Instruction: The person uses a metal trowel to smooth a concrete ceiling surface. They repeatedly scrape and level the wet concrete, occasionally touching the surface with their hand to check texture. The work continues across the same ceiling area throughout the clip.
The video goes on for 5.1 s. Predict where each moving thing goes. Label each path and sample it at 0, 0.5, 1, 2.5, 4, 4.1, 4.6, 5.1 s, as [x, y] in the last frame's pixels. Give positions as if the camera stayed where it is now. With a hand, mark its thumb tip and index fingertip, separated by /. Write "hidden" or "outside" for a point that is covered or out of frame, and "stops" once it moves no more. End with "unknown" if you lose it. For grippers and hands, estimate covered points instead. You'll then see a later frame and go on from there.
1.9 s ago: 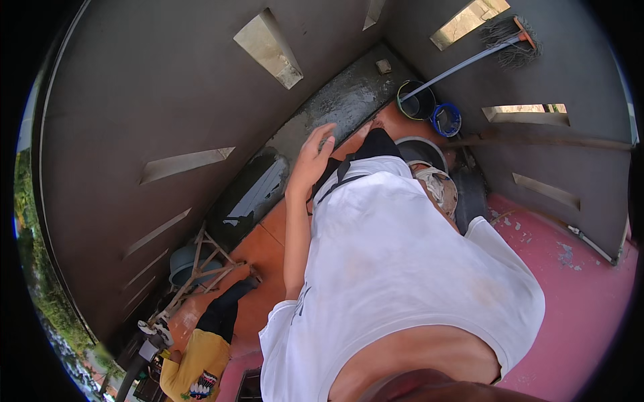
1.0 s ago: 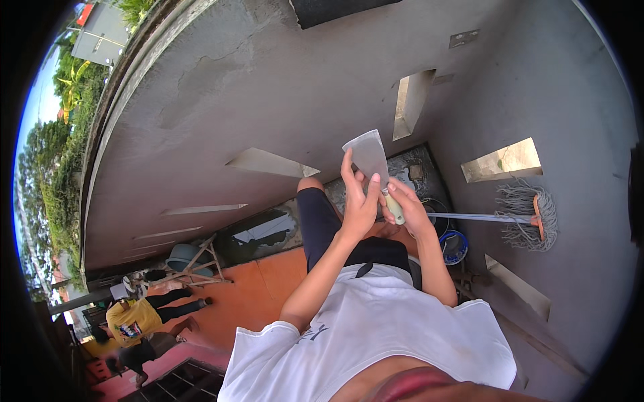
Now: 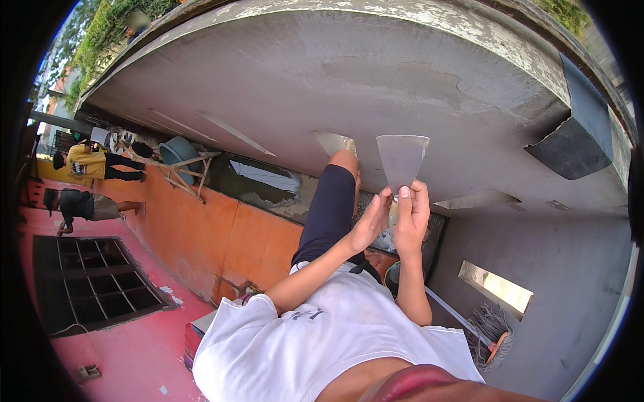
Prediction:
metal scraper trowel with pale handle: [399, 176] [391, 195] [332, 228] [302, 129] [276, 108] [277, 110] [274, 105] [271, 109]
left hand: [376, 195]/[398, 181] [387, 236]/[387, 233] [324, 255]/[343, 253] [285, 150]/[314, 158] [258, 138]/[273, 155] [258, 139]/[272, 156] [253, 130]/[270, 149] [245, 136]/[263, 157]
right hand: [405, 189]/[397, 184] [398, 206]/[401, 176] [348, 200]/[368, 166] [292, 106]/[295, 117] [265, 92]/[263, 113] [265, 93]/[263, 115] [264, 87]/[258, 106] [262, 92]/[256, 112]

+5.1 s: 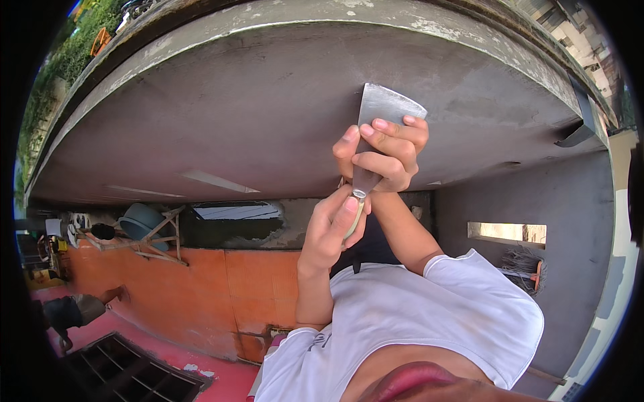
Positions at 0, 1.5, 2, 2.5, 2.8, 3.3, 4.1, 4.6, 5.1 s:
metal scraper trowel with pale handle: [374, 155] [377, 133] [381, 115] [378, 117] [348, 227] [368, 249] [378, 256] [390, 186] [387, 162]
left hand: [350, 197]/[366, 213] [351, 176]/[364, 193] [356, 166]/[372, 186] [351, 165]/[371, 183] [344, 238]/[352, 245] [328, 256]/[336, 243] [336, 265]/[333, 256] [381, 227]/[390, 214] [380, 205]/[384, 197]
right hand: [347, 132]/[356, 162] [346, 100]/[354, 134] [349, 83]/[359, 119] [345, 86]/[357, 121] [335, 215]/[344, 219] [354, 245]/[363, 246] [365, 241]/[374, 248] [374, 157]/[384, 177] [364, 136]/[376, 160]

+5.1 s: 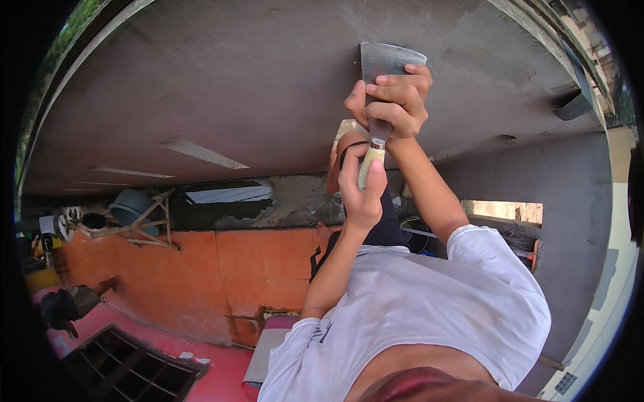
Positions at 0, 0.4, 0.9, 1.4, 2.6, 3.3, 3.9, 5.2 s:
metal scraper trowel with pale handle: [381, 115] [374, 109] [367, 99] [362, 113] [358, 105] [362, 98] [363, 107] [375, 88]
left hand: [374, 160]/[378, 154] [364, 161]/[363, 152] [354, 155]/[349, 141] [350, 164]/[348, 149] [341, 159]/[337, 144] [342, 157]/[336, 141] [347, 167]/[344, 153] [358, 154]/[354, 138]
right hand: [357, 87]/[369, 110] [349, 82]/[361, 110] [339, 74]/[352, 103] [338, 86]/[350, 116] [334, 79]/[341, 110] [336, 69]/[346, 105] [338, 74]/[346, 108] [350, 53]/[364, 83]

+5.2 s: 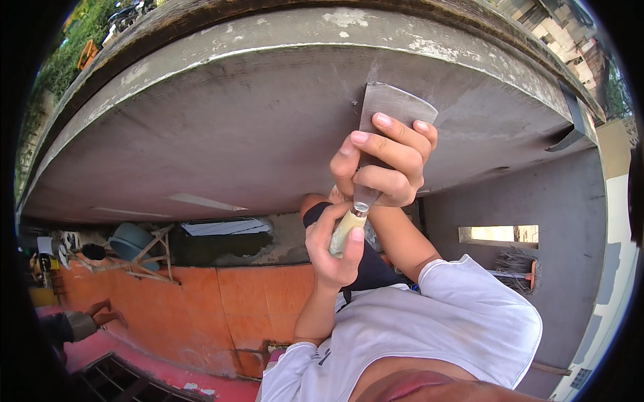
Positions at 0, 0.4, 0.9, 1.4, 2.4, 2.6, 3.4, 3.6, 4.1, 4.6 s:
metal scraper trowel with pale handle: [374, 167] [379, 155] [376, 164] [380, 151] [384, 141] [378, 167] [375, 140] [377, 171] [369, 224] [411, 208]
left hand: [359, 229]/[355, 209] [360, 226]/[358, 205] [361, 230]/[357, 207] [362, 221]/[359, 198] [363, 220]/[361, 197] [359, 234]/[357, 212] [355, 211]/[353, 187] [364, 236]/[359, 210] [360, 257]/[361, 236] [354, 124]/[330, 70]
right hand: [350, 136]/[365, 172] [347, 120]/[366, 162] [350, 124]/[368, 169] [352, 113]/[369, 160] [355, 97]/[374, 147] [349, 129]/[368, 174] [351, 80]/[369, 128] [350, 142]/[365, 173] [365, 253]/[347, 226] [419, 232]/[422, 198]

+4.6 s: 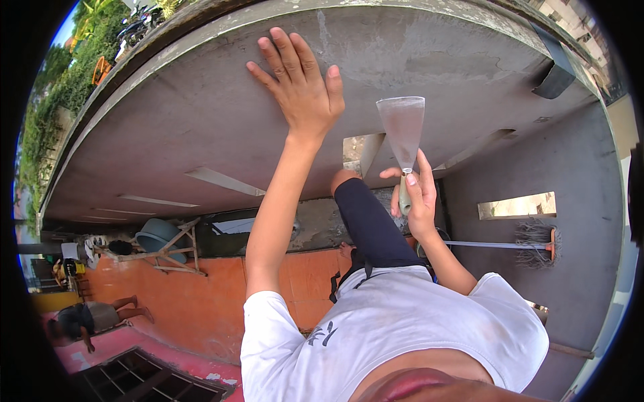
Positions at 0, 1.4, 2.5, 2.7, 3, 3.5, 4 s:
metal scraper trowel with pale handle: [404, 153] [352, 114] [346, 125] [351, 123] [352, 120] [350, 112] [349, 104]
left hand: [335, 75]/[308, 35] [342, 108]/[348, 91] [347, 119]/[347, 96] [348, 118]/[350, 97] [346, 107]/[351, 96] [348, 106]/[352, 88] [347, 94]/[353, 78]
right hand: [413, 174]/[415, 145] [346, 152]/[372, 115] [357, 141]/[356, 108] [356, 130]/[349, 106] [348, 116]/[345, 94] [349, 110]/[347, 87] [347, 99]/[343, 78]

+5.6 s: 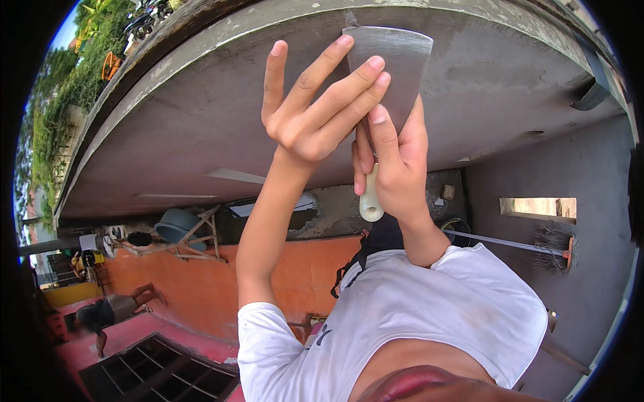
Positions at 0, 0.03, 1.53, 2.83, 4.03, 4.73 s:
metal scraper trowel with pale handle: [383, 118] [384, 115] [394, 97] [388, 97] [385, 85] [385, 92]
left hand: [377, 96]/[385, 80] [378, 94]/[386, 78] [389, 88]/[397, 67] [385, 87]/[393, 69] [393, 88]/[396, 63] [389, 86]/[391, 72]
right hand: [379, 107]/[371, 78] [380, 104]/[373, 74] [392, 99]/[388, 60] [382, 100]/[387, 60] [378, 94]/[382, 56] [379, 99]/[379, 65]

